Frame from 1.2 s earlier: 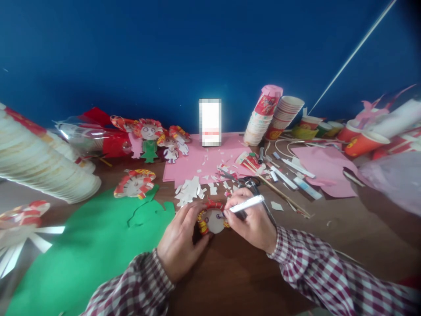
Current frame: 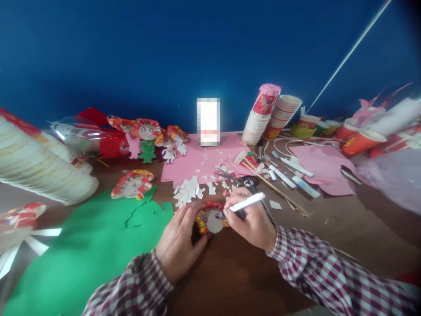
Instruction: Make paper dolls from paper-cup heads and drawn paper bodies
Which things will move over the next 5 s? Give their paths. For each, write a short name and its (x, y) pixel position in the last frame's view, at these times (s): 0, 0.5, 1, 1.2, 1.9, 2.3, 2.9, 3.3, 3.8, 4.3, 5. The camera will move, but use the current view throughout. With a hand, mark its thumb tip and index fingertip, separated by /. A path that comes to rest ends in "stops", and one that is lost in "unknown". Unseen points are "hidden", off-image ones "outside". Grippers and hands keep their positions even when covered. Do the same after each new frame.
white marker with purple tip: (246, 203) (243, 214) (238, 214) (237, 215) (236, 214) (237, 214) (235, 211) (234, 213) (236, 211) (240, 210) (245, 203)
right hand: (227, 208)/(228, 213) (223, 218)/(221, 219) (220, 219)/(218, 220) (219, 218)/(218, 219) (219, 218)/(219, 220) (219, 220)/(219, 221) (219, 215)/(217, 212) (217, 217)/(215, 215) (220, 215)/(217, 214) (224, 214)/(222, 214) (227, 209)/(227, 214)

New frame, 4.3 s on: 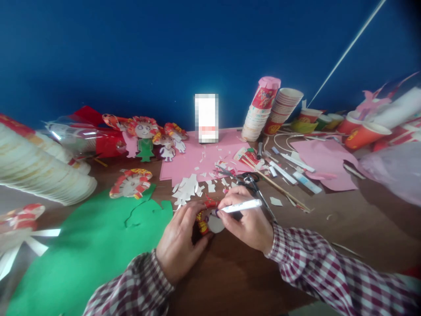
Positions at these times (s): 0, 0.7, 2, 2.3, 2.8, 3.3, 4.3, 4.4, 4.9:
white marker with purple tip: (239, 207) (244, 200) (251, 202) (251, 205) (251, 216) (246, 219) stops
right hand: (223, 211)/(221, 211) (226, 207)/(226, 211) (230, 208)/(230, 210) (229, 210)/(227, 209) (230, 219)/(229, 218) (225, 222)/(225, 223) (226, 224)/(225, 227) (226, 223)/(226, 227) (224, 222)/(223, 225)

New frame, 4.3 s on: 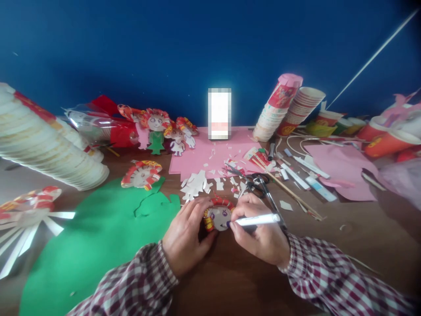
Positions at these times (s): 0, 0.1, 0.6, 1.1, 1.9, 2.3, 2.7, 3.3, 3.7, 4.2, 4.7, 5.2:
white marker with purple tip: (255, 220) (255, 220) (253, 221) (252, 220) (256, 211) (252, 211) (250, 210) (249, 210) (249, 210) (250, 209) (253, 207) (261, 206)
right hand: (235, 224)/(235, 226) (235, 223)/(235, 227) (233, 222)/(233, 224) (233, 221)/(231, 222) (235, 216)/(234, 218) (232, 217)/(233, 220) (231, 216)/(233, 219) (231, 216)/(232, 219) (231, 216)/(233, 219) (232, 215)/(234, 220) (235, 214)/(237, 218) (240, 210)/(240, 212)

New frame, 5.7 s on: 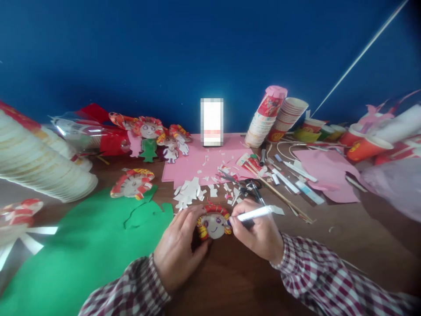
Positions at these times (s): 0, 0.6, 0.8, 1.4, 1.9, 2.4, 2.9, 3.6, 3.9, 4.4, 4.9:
white marker with purple tip: (252, 214) (251, 215) (250, 215) (252, 215) (253, 214) (254, 214) (252, 215) (255, 215) (244, 221) (240, 223) (238, 222)
left hand: (203, 236)/(209, 210) (203, 236)/(209, 210) (203, 236)/(209, 210) (202, 237)/(209, 211) (203, 236)/(209, 210) (202, 236)/(208, 211) (203, 236)/(209, 211) (204, 237)/(209, 210) (205, 237)/(209, 211) (203, 238)/(205, 226) (203, 238)/(206, 223)
right hand: (233, 219)/(236, 223) (231, 218)/(233, 223) (232, 219)/(233, 224) (232, 218)/(234, 223) (233, 218)/(236, 222) (234, 217)/(236, 221) (231, 219)/(233, 222) (233, 219)/(234, 220) (223, 222)/(222, 223) (221, 224)/(221, 227) (221, 224)/(220, 226)

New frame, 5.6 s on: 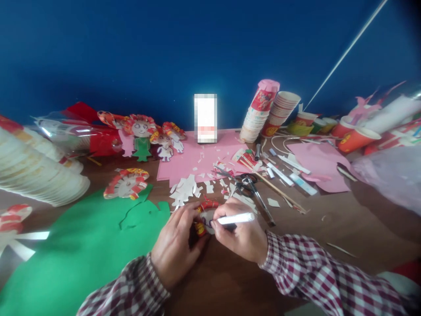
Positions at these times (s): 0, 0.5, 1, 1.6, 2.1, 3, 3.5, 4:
white marker with purple tip: (234, 219) (238, 214) (230, 220) (243, 211) (240, 213) (237, 213) (238, 211) (251, 206)
left hand: (201, 233)/(203, 219) (200, 232)/(203, 219) (201, 233)/(203, 220) (201, 232)/(202, 218) (200, 232)/(202, 218) (200, 232)/(202, 218) (201, 232)/(202, 216) (197, 228)/(199, 209)
right hand: (216, 222)/(216, 225) (218, 219)/(217, 220) (214, 223)/(215, 226) (224, 215)/(224, 217) (222, 216)/(222, 218) (221, 217)/(221, 221) (222, 216)/(222, 218) (231, 209)/(229, 205)

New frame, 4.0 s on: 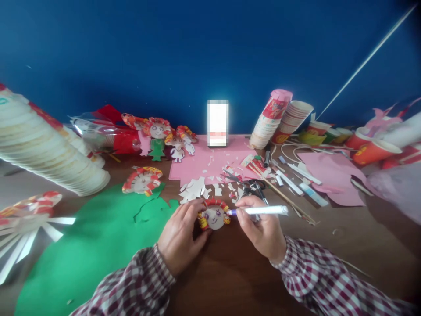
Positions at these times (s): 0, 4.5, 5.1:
white marker with purple tip: (259, 211) (247, 220) (246, 219)
right hand: (239, 212)/(238, 208) (238, 210)/(228, 201) (238, 209)/(228, 201)

